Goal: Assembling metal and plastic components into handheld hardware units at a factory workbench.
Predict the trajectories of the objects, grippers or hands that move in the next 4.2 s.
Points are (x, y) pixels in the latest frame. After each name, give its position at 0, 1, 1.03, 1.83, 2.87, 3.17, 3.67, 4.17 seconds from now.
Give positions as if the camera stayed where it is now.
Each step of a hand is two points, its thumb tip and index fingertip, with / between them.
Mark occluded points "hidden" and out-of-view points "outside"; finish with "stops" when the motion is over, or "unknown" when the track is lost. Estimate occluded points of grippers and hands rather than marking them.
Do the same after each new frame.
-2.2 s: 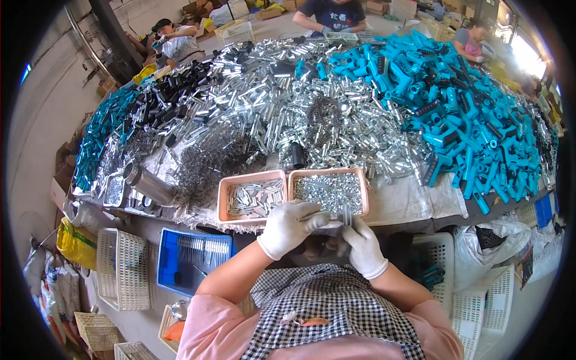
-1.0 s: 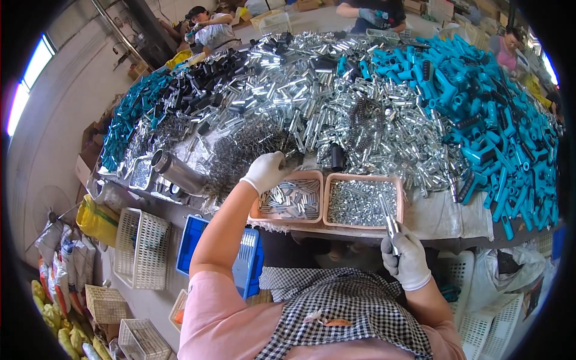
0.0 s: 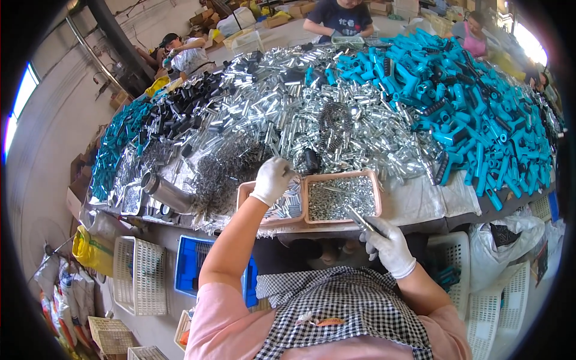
steel valve tube: (365, 223) (347, 256) (346, 257) (331, 250) (320, 255) (334, 260) (346, 260) (348, 257)
thin metal needle rod: hidden hidden hidden hidden (251, 253) (283, 249) (307, 247) (315, 250)
left hand: (291, 172)/(287, 170) (340, 268)/(342, 252) (340, 269)/(340, 254) (228, 262)/(225, 262) (236, 248)/(236, 248) (272, 243)/(267, 234) (300, 241)/(298, 240) (299, 240)/(306, 244)
right hand: (366, 234)/(363, 221) (345, 255)/(342, 232) (343, 258)/(339, 234) (336, 262)/(333, 251) (324, 263)/(326, 249) (337, 268)/(340, 255) (349, 268)/(353, 255) (352, 266)/(355, 252)

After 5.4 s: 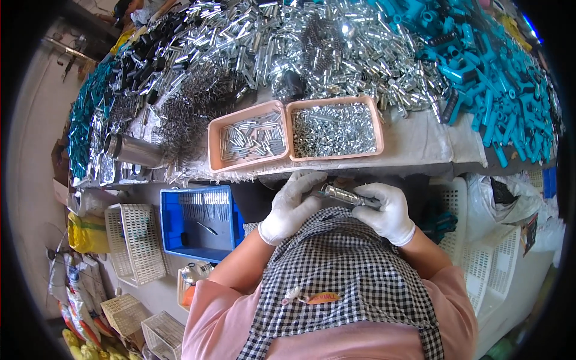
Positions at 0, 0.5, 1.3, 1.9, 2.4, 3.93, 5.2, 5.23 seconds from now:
steel valve tube: (351, 197) (369, 193) (413, 168) (412, 173) (394, 180) hidden hidden hidden
teal plastic sleeve: hidden hidden hidden (410, 33) (342, 152) (324, 186) (329, 211) (329, 210)
left hand: (320, 201)/(324, 178) (309, 173)/(312, 179) (406, 72)/(399, 53) (398, 34)/(394, 22) (313, 152)/(328, 129) (254, 127)/(248, 119) (320, 227)/(314, 200) (320, 225)/(315, 197)
right hand: (354, 214)/(355, 194) (370, 208)/(373, 190) (410, 181)/(414, 167) (411, 185)/(413, 173) (395, 195)/(402, 178) (330, 204)/(337, 187) (343, 225)/(338, 188) (344, 223)/(338, 181)

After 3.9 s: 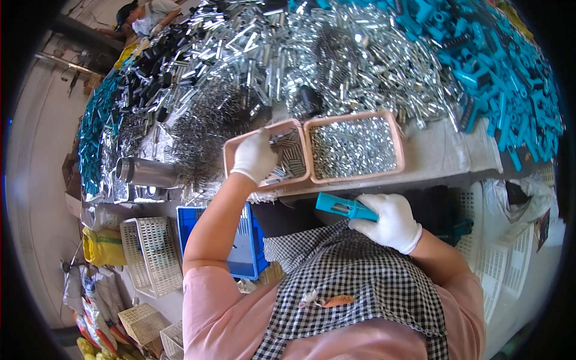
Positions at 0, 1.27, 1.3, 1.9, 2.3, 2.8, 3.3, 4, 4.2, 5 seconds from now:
teal plastic sleeve: (347, 208) (352, 232) (352, 231) (345, 205) (351, 206) (367, 222) (373, 228) (395, 185) (390, 187) (381, 225)
left hand: (272, 147)/(265, 138) (343, 248)/(337, 221) (343, 246)/(337, 218) (274, 149)/(272, 150) (279, 159)/(280, 154) (351, 229)/(354, 220) (349, 236)/(359, 218) (346, 157)/(337, 158) (347, 158)/(348, 156) (362, 230)/(374, 206)
right hand: (352, 225)/(359, 208) (366, 244)/(360, 210) (366, 243)/(360, 203) (366, 227)/(364, 199) (371, 227)/(371, 201) (378, 235)/(377, 214) (382, 245)/(376, 217) (405, 212)/(398, 178) (408, 205)/(388, 184) (390, 241)/(374, 213)

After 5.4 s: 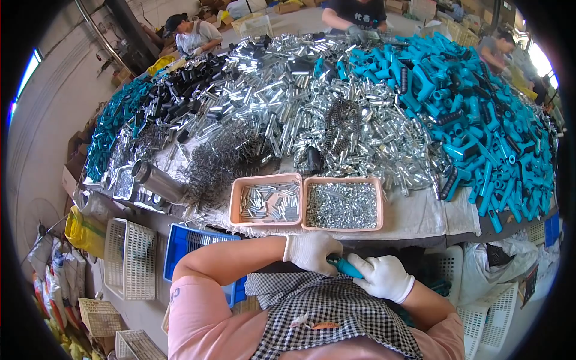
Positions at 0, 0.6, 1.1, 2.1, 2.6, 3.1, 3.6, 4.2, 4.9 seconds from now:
steel valve tube: hidden (377, 272) (367, 289) hidden hidden hidden hidden hidden hidden
teal plastic sleeve: (347, 267) (367, 233) (346, 253) (329, 267) hidden hidden hidden hidden hidden
black grip sleeve: (313, 160) (317, 163) (327, 214) (337, 240) (349, 257) (353, 253) (334, 255) (333, 279) (317, 240)
teal pistol-grip handle: hidden hidden hidden hidden hidden hidden (434, 227) (372, 280) (366, 240)
metal threaded connector: hidden hidden hidden (388, 158) (375, 251) (369, 246) (357, 250) hidden hidden
left hand: (332, 274)/(336, 260) (323, 203)/(308, 174) (316, 207)/(321, 195) (348, 257)/(345, 255) (348, 268)/(342, 254) (355, 264)/(349, 248) (323, 260)/(324, 246) (321, 282)/(321, 272) (302, 244)/(300, 234)
right hand: (355, 284)/(351, 256) (378, 247)/(365, 229) (367, 260)/(340, 252) (389, 163)/(387, 158) (382, 255)/(379, 246) (423, 189)/(447, 167) (441, 235)/(424, 206) (376, 290)/(366, 272) (383, 289)/(385, 233)

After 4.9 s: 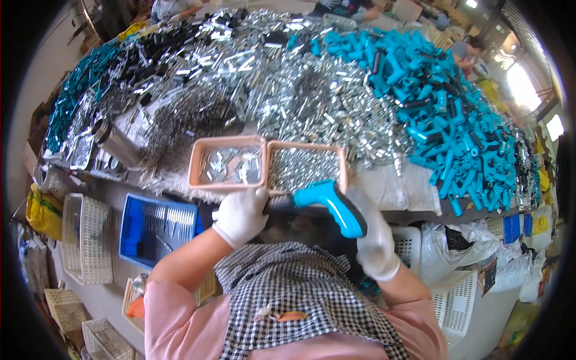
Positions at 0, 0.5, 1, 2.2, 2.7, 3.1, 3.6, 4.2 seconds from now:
steel valve tube: hidden hidden hidden (252, 139) (288, 213) (288, 213) hidden hidden
black grip sleeve: (280, 204) (293, 226) (302, 249) (285, 194) hidden hidden hidden hidden
teal pistol-grip handle: (333, 202) (341, 222) (348, 243) (305, 229) (240, 255) (244, 260) hidden hidden
metal nozzle tip: hidden hidden hidden hidden (364, 143) (373, 157) (313, 236) (310, 237)
left hand: (264, 209)/(261, 198) (289, 234)/(287, 222) (289, 252)/(289, 244) (246, 157)/(229, 135) (284, 220)/(289, 224) (288, 217)/(294, 215) (314, 247)/(311, 237) (310, 247)/(311, 234)
right hand: (357, 250)/(354, 193) (368, 199)/(359, 187) (367, 205)/(354, 181) (298, 240)/(299, 202) (361, 153)/(363, 148) (360, 161)/(364, 150) (315, 243)/(312, 234) (313, 241)/(322, 230)

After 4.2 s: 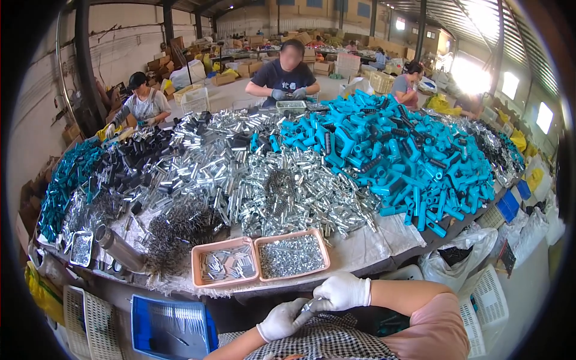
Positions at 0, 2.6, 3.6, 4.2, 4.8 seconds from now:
black grip sleeve: hidden hidden (250, 319) (246, 321) (289, 305)
teal pistol-grip handle: hidden outside (225, 315) (224, 321) (317, 304)
metal nozzle tip: (311, 306) (320, 319) (322, 315) (316, 316) (245, 306)
left hand: (312, 314)/(311, 304) (305, 334)/(296, 332) (302, 326)/(291, 318) (299, 328)/(290, 321) (254, 297)/(266, 293)
right hand: (313, 308)/(319, 299) (318, 325)/(324, 318) (315, 312)/(333, 324) (312, 322)/(325, 318) (321, 315)/(306, 294)

